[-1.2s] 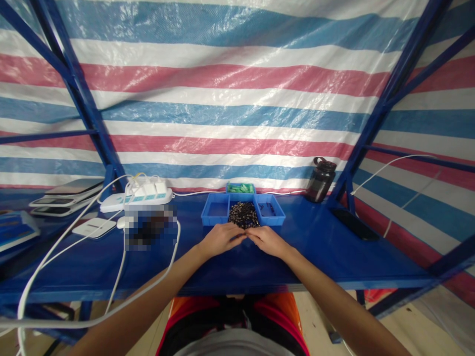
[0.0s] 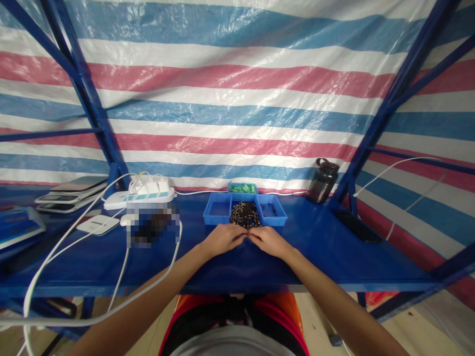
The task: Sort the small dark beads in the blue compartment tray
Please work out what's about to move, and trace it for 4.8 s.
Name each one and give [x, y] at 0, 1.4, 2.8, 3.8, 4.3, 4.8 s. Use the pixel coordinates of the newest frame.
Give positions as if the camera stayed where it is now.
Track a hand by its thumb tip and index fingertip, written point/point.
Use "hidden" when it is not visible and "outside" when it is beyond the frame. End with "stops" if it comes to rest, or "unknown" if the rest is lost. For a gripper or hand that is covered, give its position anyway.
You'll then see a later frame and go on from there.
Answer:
small dark bead: [248, 234] [247, 233] [247, 230] [263, 218] hidden hidden
left hand: [244, 237]/[247, 234] [247, 237]/[247, 234] [242, 232]/[241, 233] [237, 234]/[238, 231] [239, 236]/[237, 236] [239, 236]/[235, 238]
right hand: [249, 237]/[250, 243] [249, 237]/[249, 240] [255, 238]/[247, 238] [263, 219]/[263, 218] [249, 209]/[244, 208] [248, 208]/[247, 211]

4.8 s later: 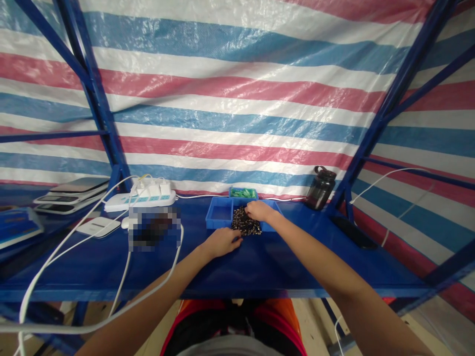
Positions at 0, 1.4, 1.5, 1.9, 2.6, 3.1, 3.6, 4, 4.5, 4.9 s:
small dark bead: [246, 210] [247, 240] stops
left hand: [242, 241]/[237, 243] [243, 242]/[239, 247] [244, 241]/[240, 246] [247, 241]/[251, 239] [245, 241]/[250, 242] [243, 243]/[245, 243] [245, 241]/[245, 242] [246, 242]/[248, 240] [243, 241]/[245, 238] [244, 244]/[243, 245]
right hand: [250, 214]/[249, 216] [250, 243]/[250, 245] [250, 242]/[250, 245] [249, 238]/[250, 245] [248, 238]/[252, 248] [247, 242]/[248, 246] [250, 238]/[250, 243] [249, 242]/[248, 246] [249, 239]/[247, 242] [249, 238]/[248, 241]

